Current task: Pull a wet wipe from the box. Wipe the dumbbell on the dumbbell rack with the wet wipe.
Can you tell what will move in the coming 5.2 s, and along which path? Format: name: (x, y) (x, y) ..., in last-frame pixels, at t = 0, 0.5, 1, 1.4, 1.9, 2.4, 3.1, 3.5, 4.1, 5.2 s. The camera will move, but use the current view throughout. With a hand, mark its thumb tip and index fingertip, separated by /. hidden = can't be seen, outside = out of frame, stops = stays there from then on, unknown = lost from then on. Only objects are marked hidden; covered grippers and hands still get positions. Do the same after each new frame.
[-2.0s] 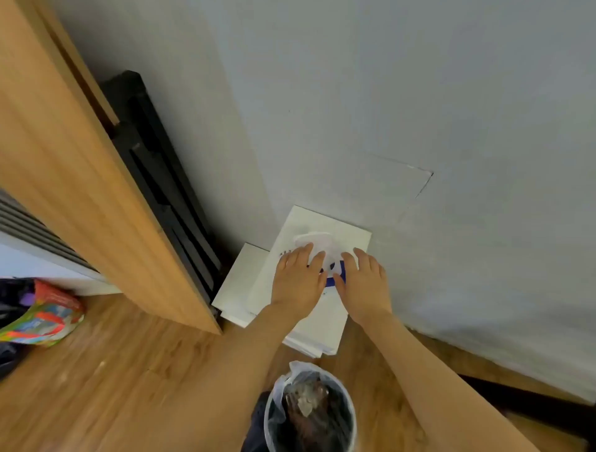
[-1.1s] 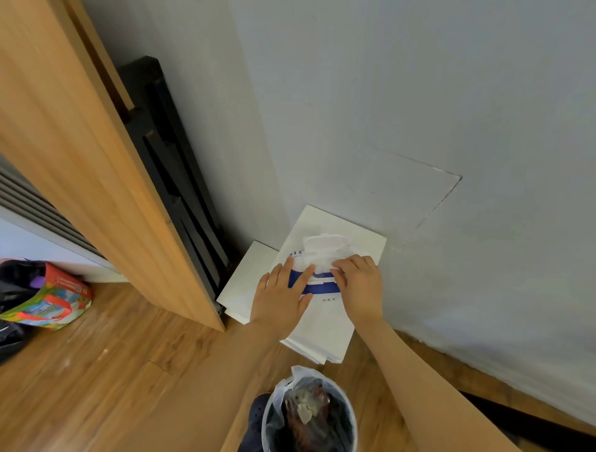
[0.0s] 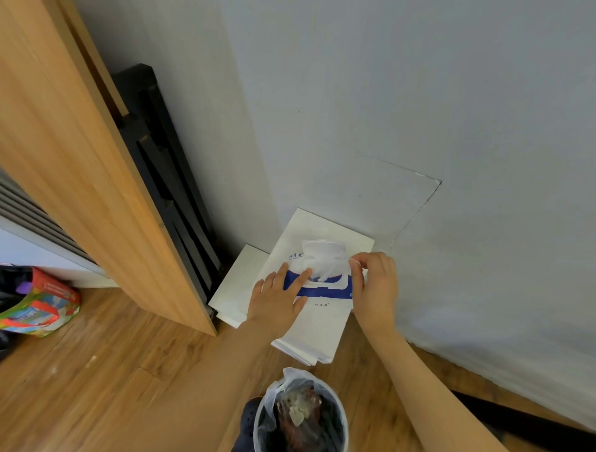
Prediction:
white wet wipe: (333, 266) (327, 263) (321, 263) (319, 268) (328, 268) (334, 281) (344, 284) (382, 335) outside outside
left hand: (303, 292)/(306, 267) (307, 272)/(305, 266) (305, 273)/(307, 269) (306, 273)/(308, 268) (306, 272)/(308, 268) (308, 269)/(307, 261) (302, 271)/(295, 244) (341, 309)/(333, 265) outside outside
right hand: (352, 264)/(355, 258) (350, 255)/(351, 251) (338, 257)/(339, 248) (332, 277)/(333, 264) (345, 267)/(345, 259) (336, 277)/(341, 267) (343, 284)/(343, 274) (381, 343)/(380, 315) outside outside

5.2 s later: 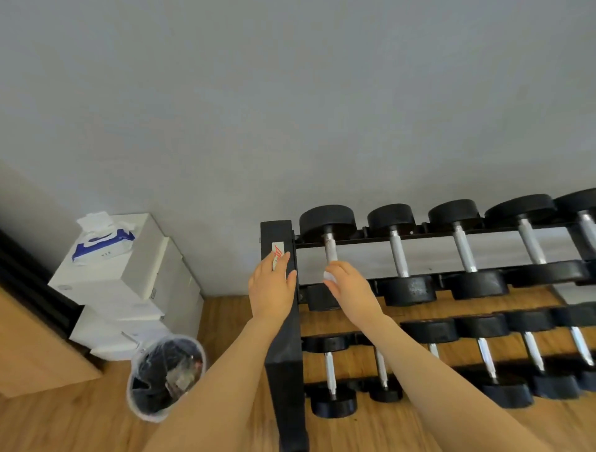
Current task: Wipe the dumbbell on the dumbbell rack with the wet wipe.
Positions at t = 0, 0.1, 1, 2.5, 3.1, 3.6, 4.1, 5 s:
white wet wipe: (329, 276) (334, 274) (344, 262) (325, 250) (329, 251) (327, 245) stops
left hand: (293, 270)/(283, 250) (299, 265)/(289, 247) (327, 277)/(313, 268) (333, 272)/(320, 267) (333, 273)/(322, 267) stops
right hand: (326, 280)/(326, 265) (330, 282)/(330, 264) (344, 267)/(336, 255) (332, 252)/(328, 245) (330, 255)/(328, 248) (335, 253)/(331, 245) stops

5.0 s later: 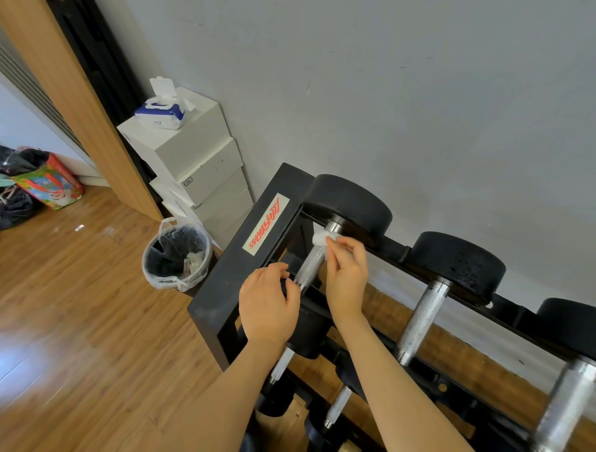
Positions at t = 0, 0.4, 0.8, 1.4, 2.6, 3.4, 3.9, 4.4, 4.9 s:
white wet wipe: (322, 239) (320, 240) (320, 238) (320, 229) (317, 231) (311, 242) (309, 248) (305, 251) (297, 263)
left hand: (286, 277)/(287, 265) (287, 282)/(286, 269) (288, 282)/(280, 269) (287, 283)/(282, 272) (287, 283)/(283, 275) (286, 284)/(285, 277) stops
right hand: (327, 249)/(328, 239) (324, 253)/(325, 243) (323, 252)/(324, 243) (323, 246)/(326, 229) (326, 251)/(324, 227) (322, 263)/(316, 240) (301, 266)/(309, 247) (312, 256)/(307, 243) (305, 266)/(301, 256)

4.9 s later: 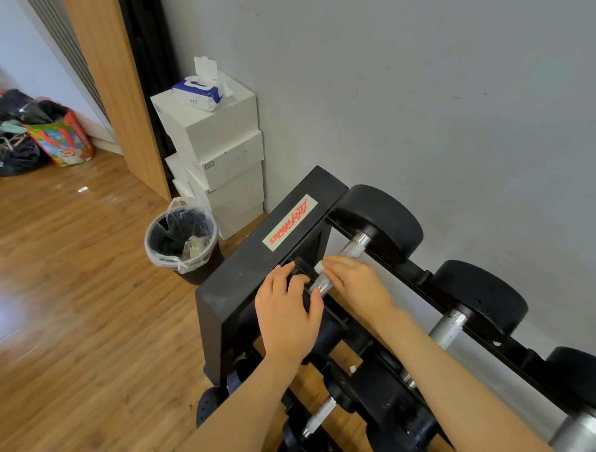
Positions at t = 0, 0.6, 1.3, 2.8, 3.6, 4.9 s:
white wet wipe: (319, 267) (340, 249) (342, 254) (315, 282) (317, 283) (307, 282)
left hand: (312, 287)/(309, 281) (312, 286)/(309, 282) (312, 286)/(307, 281) (309, 290)/(293, 268) (307, 295)/(294, 270) (308, 297)/(297, 271)
right hand: (328, 271)/(324, 261) (345, 261)/(346, 249) (351, 266)/(351, 255) (325, 293)/(321, 282) (327, 294)/(324, 280) (309, 318)/(303, 294)

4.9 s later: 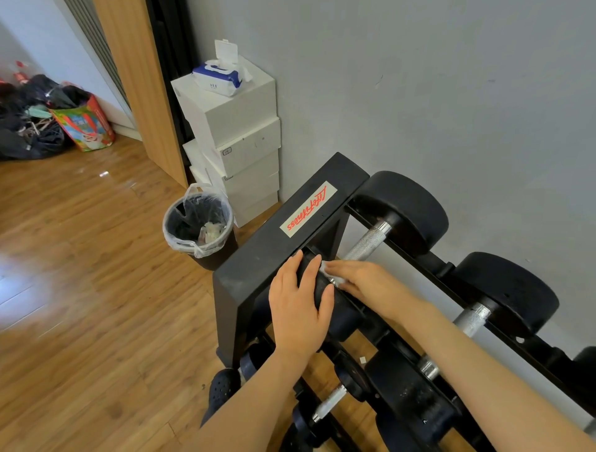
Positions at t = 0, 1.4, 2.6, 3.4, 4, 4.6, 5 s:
white wet wipe: (325, 268) (337, 260) (338, 253) (366, 224) (402, 284) (464, 336) (477, 324)
left hand: (326, 282)/(316, 257) (327, 281)/(315, 256) (325, 281)/(313, 256) (324, 281)/(313, 256) (345, 302)/(338, 272) (422, 349)/(411, 318) (434, 358)/(419, 333)
right hand: (327, 304)/(320, 281) (347, 270)/(336, 250) (349, 265)/(342, 248) (373, 253)/(375, 226) (409, 299)/(410, 282) (470, 352)/(471, 334) (489, 342)/(488, 314)

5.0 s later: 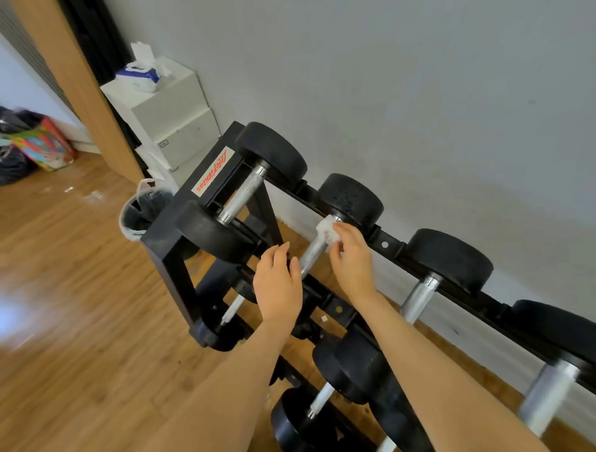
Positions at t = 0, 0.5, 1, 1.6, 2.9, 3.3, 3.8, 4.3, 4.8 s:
left hand: (292, 259)/(285, 245) (291, 261)/(289, 253) (292, 261)/(291, 254) (293, 260)/(291, 255) (294, 259)/(294, 254) (293, 262)/(292, 256) (293, 259)/(292, 255) (295, 271)/(283, 263) (294, 273)/(285, 263)
right hand: (335, 240)/(336, 220) (333, 238)/(334, 230) (312, 240)/(322, 233) (325, 238)/(332, 226) (330, 232)/(335, 224) (327, 236)/(336, 226) (323, 238)/(337, 226) (321, 244)/(327, 224) (330, 237)/(332, 228)

